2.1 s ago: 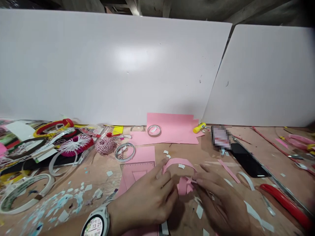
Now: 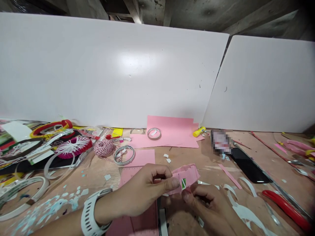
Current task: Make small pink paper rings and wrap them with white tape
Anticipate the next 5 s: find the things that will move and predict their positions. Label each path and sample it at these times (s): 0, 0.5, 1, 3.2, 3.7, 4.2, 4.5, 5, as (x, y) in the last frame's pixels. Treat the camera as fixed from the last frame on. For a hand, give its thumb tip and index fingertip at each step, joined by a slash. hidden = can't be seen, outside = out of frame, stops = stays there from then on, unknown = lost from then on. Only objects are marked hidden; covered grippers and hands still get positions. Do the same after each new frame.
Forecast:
pink paper-wrapped ring: (182, 178) (176, 172) (176, 180) (170, 176) (166, 172) (174, 184) (176, 187) (178, 196)
left hand: (183, 183)/(173, 193) (176, 174)/(177, 175) (177, 178)/(178, 176) (172, 181)/(172, 175) (169, 175)/(169, 170) (175, 189)/(174, 194) (178, 190)/(180, 198) (177, 194)/(185, 202)
right hand: (185, 194)/(184, 204) (184, 203)/(188, 196) (182, 212)/(180, 202) unknown

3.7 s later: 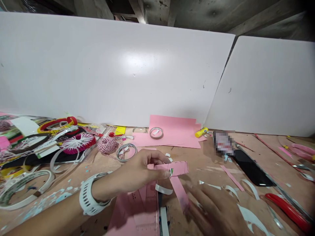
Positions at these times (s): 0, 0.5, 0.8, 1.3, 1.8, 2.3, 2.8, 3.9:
pink paper-wrapped ring: (169, 170) (177, 182) (179, 186) (180, 194) (178, 188) (178, 195) (179, 194) (179, 210)
left hand: (172, 174)/(172, 169) (178, 188)/(176, 192) (181, 188)/(182, 197) (179, 192)/(187, 200) (181, 184)/(180, 190) (178, 184)/(177, 190) (184, 181)/(184, 182) (181, 185)/(192, 198)

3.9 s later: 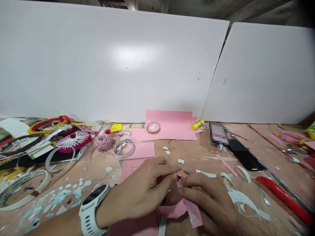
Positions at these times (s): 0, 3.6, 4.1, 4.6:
pink paper-wrapped ring: (175, 196) (176, 190) (173, 175) (173, 177)
left hand: (177, 174)/(187, 184) (186, 196)/(176, 193) (183, 181)/(172, 181) (179, 176)/(180, 189)
right hand: (195, 195)/(181, 194) (199, 224)/(181, 218) unknown

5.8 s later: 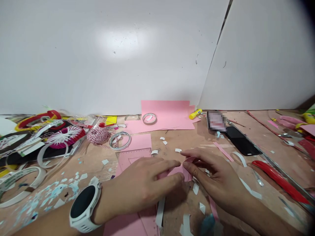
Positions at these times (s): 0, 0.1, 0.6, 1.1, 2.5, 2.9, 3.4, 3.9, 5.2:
pink paper-wrapped ring: (178, 172) (178, 173) (180, 175) (180, 179) (177, 178) (177, 173) (173, 178) (172, 179) (172, 194)

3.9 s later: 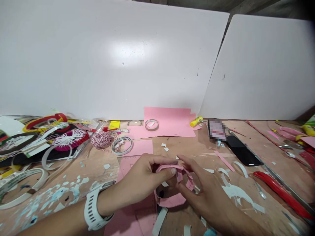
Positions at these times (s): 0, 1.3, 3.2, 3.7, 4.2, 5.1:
pink paper-wrapped ring: (174, 186) (174, 201) (175, 169) (173, 168) (172, 163) (180, 170)
left hand: (176, 170)/(186, 167) (175, 175)/(180, 183) unknown
right hand: (180, 182)/(177, 157) (184, 181)/(179, 179) (180, 187)/(174, 185) (180, 189)/(173, 189) (189, 166)/(183, 151) (196, 160)/(189, 158)

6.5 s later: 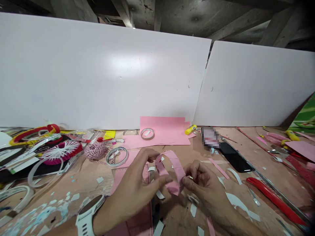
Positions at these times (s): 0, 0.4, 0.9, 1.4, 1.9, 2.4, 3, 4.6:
pink paper-wrapped ring: (170, 173) (174, 169) (177, 165) (179, 165) (175, 164) (175, 162) (177, 163) (188, 195)
left hand: (167, 174)/(163, 155) (172, 195)/(178, 190) (172, 181)/(174, 185) (170, 181)/(170, 187) (173, 185)/(173, 190) (173, 185)/(174, 190) (174, 185)/(177, 188) (175, 183)/(176, 183)
right hand: (183, 178)/(195, 182) (181, 189)/(193, 191) (179, 185)/(184, 181) (181, 185)/(183, 183) (182, 180)/(186, 179) (181, 186)/(187, 186) (182, 187)/(196, 197) (179, 184)/(178, 182)

